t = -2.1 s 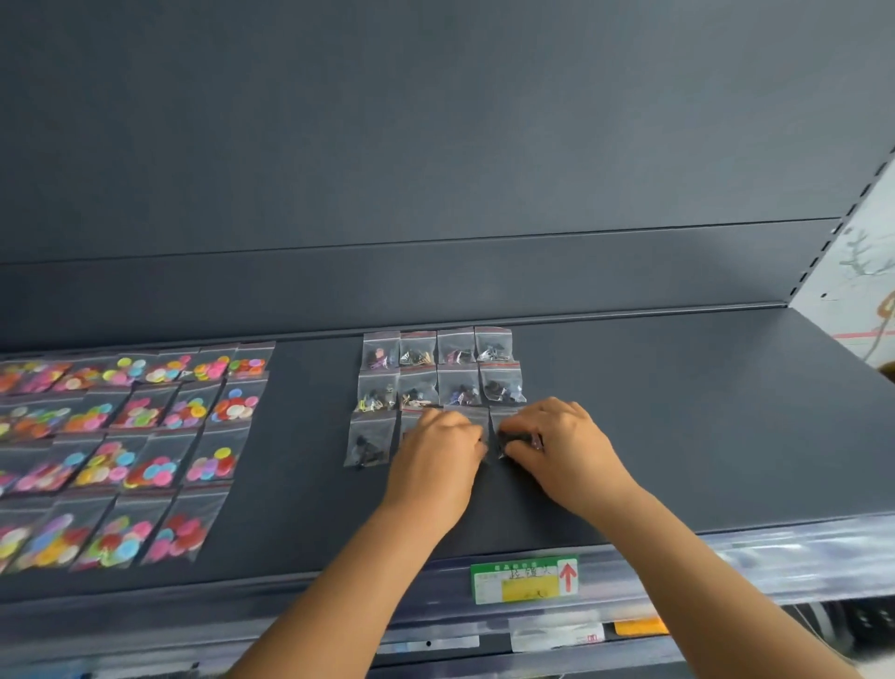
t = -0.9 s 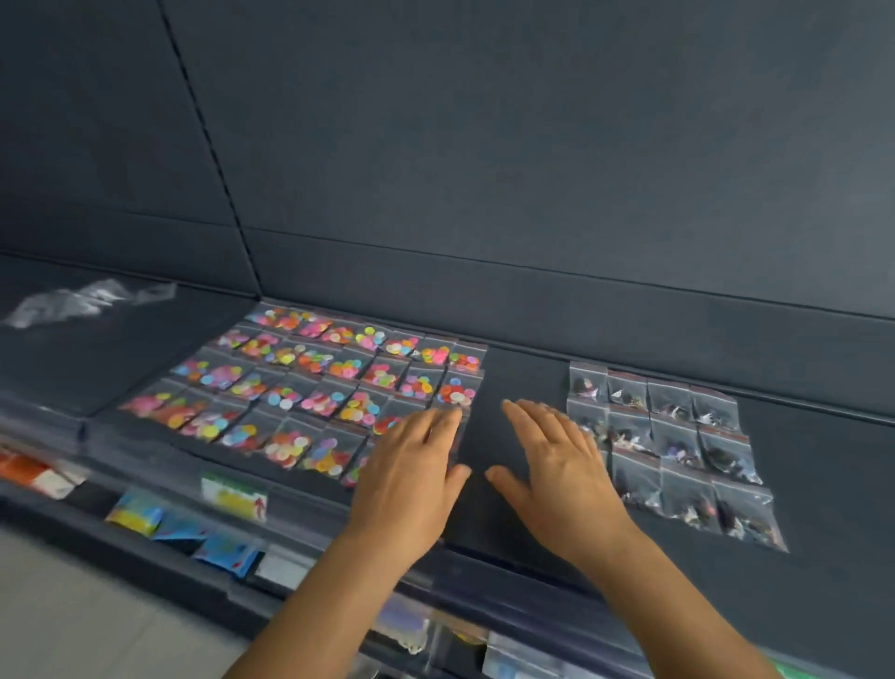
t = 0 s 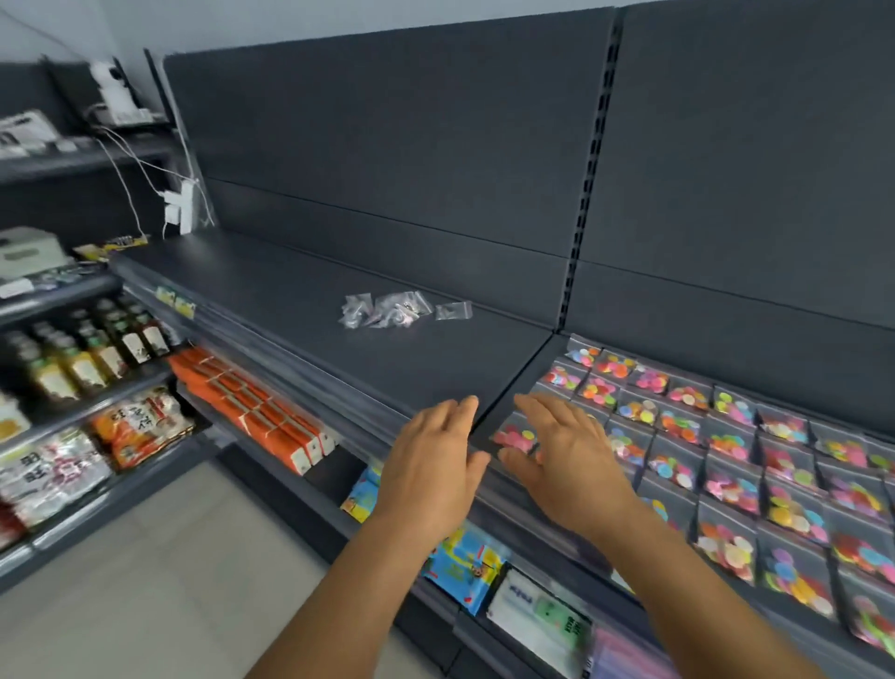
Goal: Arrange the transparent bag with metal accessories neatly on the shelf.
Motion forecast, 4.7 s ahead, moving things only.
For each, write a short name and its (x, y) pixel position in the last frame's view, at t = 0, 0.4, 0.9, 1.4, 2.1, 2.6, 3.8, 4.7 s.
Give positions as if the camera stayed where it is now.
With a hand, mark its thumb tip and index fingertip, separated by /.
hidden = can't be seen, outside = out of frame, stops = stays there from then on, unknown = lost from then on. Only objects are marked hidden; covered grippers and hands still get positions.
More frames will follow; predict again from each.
clear bag with pink metal clips: hidden hidden hidden (411, 343) (420, 321) (410, 319) (661, 423) outside
clear bag with dark metal parts: (454, 311) (454, 311) (454, 311) (440, 344) (430, 334) (444, 353) (689, 452) outside
left hand: (489, 436)/(473, 375) (412, 356)/(403, 316) (408, 323)/(411, 294) (414, 336)/(409, 313) (414, 319)/(419, 320) (401, 315)/(402, 314) (666, 453)/(672, 429) outside
right hand: (500, 440)/(515, 384) (425, 356)/(440, 321) (430, 323)/(440, 297) (439, 335)/(440, 332) (427, 300)/(422, 316) (439, 341)/(449, 333) (714, 428)/(698, 437) outside

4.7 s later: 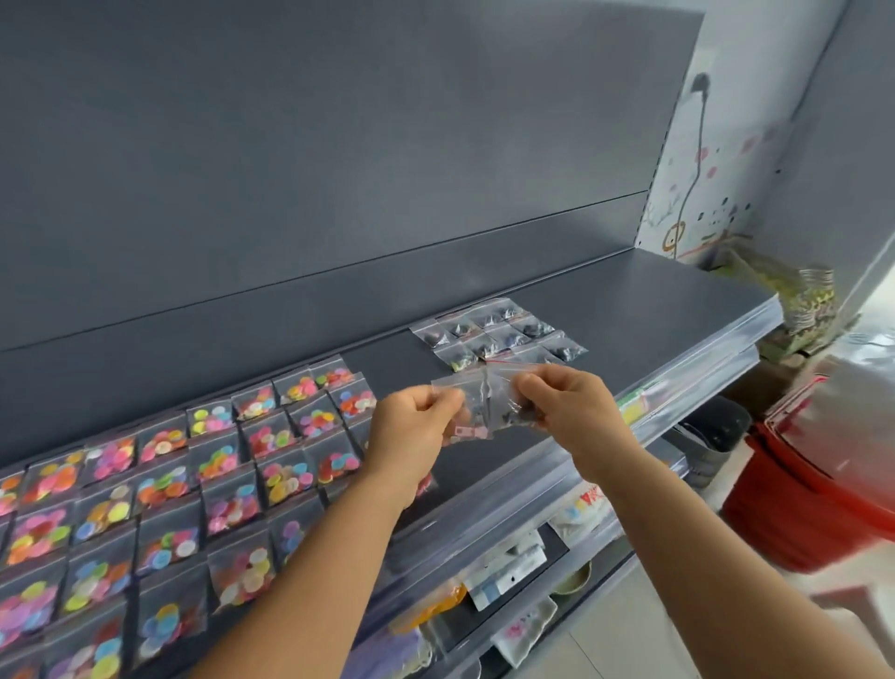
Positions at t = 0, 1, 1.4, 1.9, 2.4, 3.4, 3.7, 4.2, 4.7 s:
clear bag with pink metal clips: (464, 406) (520, 410) stops
clear bag with dark metal parts: (512, 395) (541, 399) stops
left hand: (458, 390)/(468, 395) (518, 396)/(501, 375) (530, 406)/(522, 396) (523, 408)/(502, 380) (380, 478)/(335, 428) outside outside outside outside
right hand: (517, 377)/(514, 401) (543, 388)/(525, 373) (549, 404)/(538, 403) (537, 404)/(514, 379) (397, 469)/(367, 405) outside outside outside outside

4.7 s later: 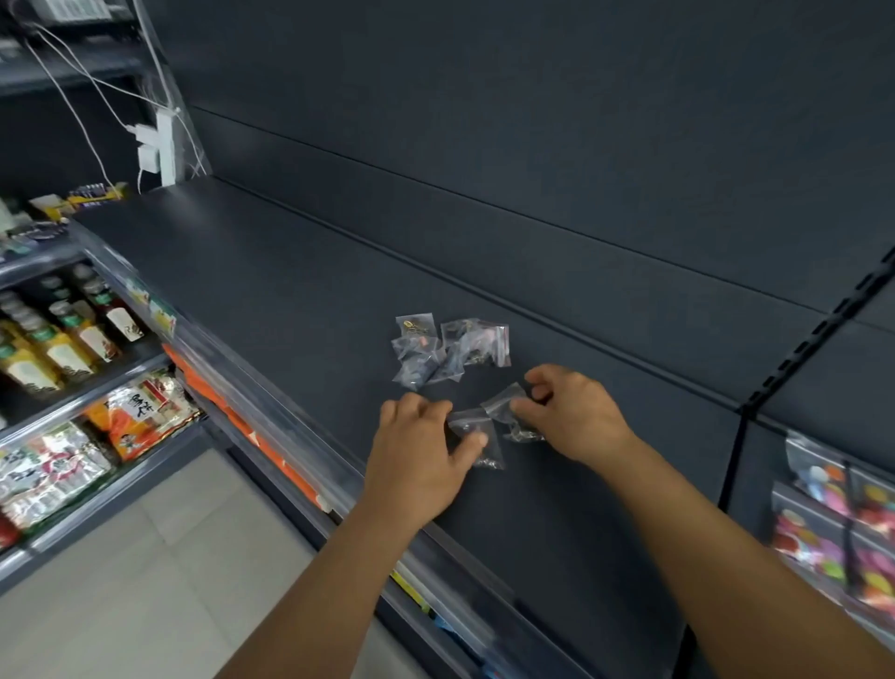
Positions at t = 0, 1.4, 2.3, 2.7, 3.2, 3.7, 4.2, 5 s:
clear bag with small metal accessories: (477, 437) (894, 652) hidden hidden hidden hidden hidden hidden
clear bag with silver metal clips: (513, 413) outside hidden hidden hidden hidden hidden hidden
left hand: (481, 427)/(449, 391) (832, 620)/(829, 636) unknown
right hand: (513, 398)/(523, 378) outside unknown

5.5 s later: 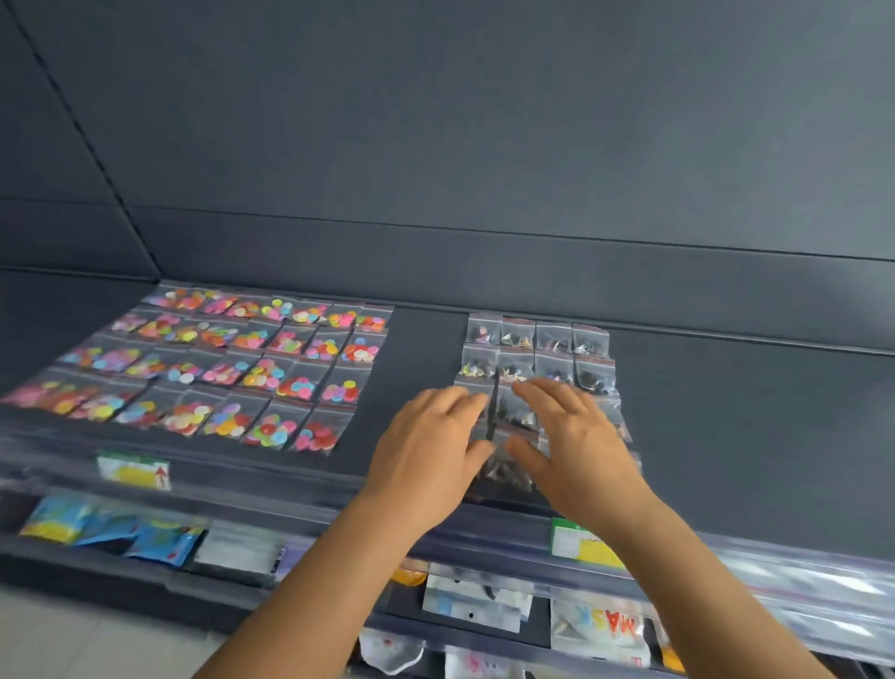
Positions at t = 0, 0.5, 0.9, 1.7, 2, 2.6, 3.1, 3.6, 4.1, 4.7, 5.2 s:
small zip bag of metal accessories: hidden hidden hidden hidden hidden outside outside outside (58, 374) (305, 497) (576, 407)
small zip bag of black metal accessories: hidden hidden hidden hidden hidden outside outside outside (22, 386) (296, 535) (596, 428)
left hand: (496, 425)/(490, 369) (201, 410)/(198, 354) outside outside outside outside outside outside (96, 353)/(107, 361) (335, 461)/(333, 480) (576, 391)/(575, 402)
right hand: (504, 432)/(511, 371) (217, 424)/(237, 367) outside/(27, 365) outside outside outside outside outside (101, 377)/(71, 384) (347, 497)/(338, 494) (617, 414)/(591, 417)

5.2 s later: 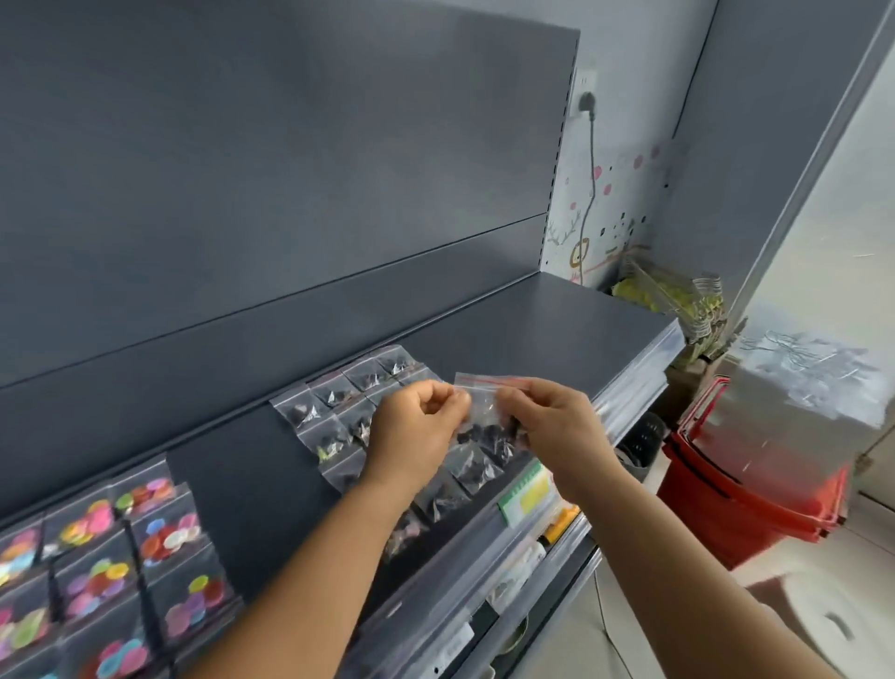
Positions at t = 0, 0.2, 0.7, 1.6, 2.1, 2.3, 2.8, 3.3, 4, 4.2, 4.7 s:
small zip bag of metal accessories: (477, 406) (457, 372) (424, 333) (418, 344) (416, 343) (413, 341) (421, 342) stops
small zip bag of black metal accessories: (506, 409) (491, 367) (459, 327) (442, 333) (438, 334) (436, 333) (443, 334) stops
left hand: (463, 395)/(467, 404) (441, 361)/(448, 372) (413, 323)/(417, 322) (427, 350)/(420, 340) (424, 346)/(419, 341) (425, 348)/(417, 340) (373, 370)/(331, 343) outside unknown
right hand: (500, 391)/(490, 405) (498, 352)/(482, 360) (468, 311)/(465, 322) (452, 338)/(448, 346) (447, 332)/(441, 341) (446, 331)/(437, 336) (380, 371)/(364, 340) outside/(5, 594) unknown

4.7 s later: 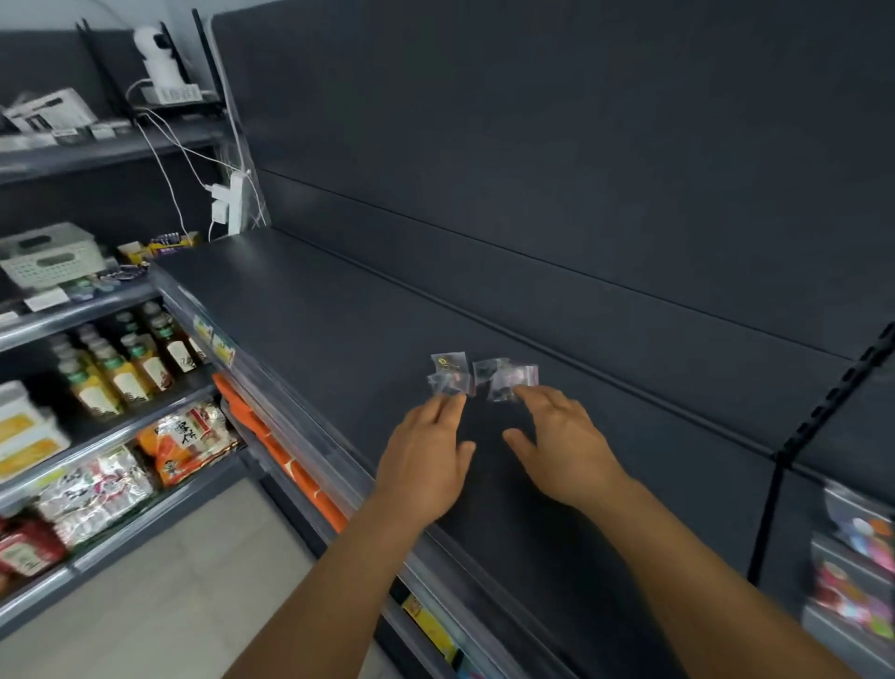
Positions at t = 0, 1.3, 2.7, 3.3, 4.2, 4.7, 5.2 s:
transparent bag of metal fittings: (450, 382) (481, 432) hidden hidden hidden hidden hidden
transparent bag of dark metal fittings: (509, 384) (512, 441) hidden hidden hidden hidden hidden
left hand: (474, 432)/(460, 378) (474, 419)/(470, 417) unknown
right hand: (505, 426)/(518, 378) (521, 444)/(520, 437) unknown

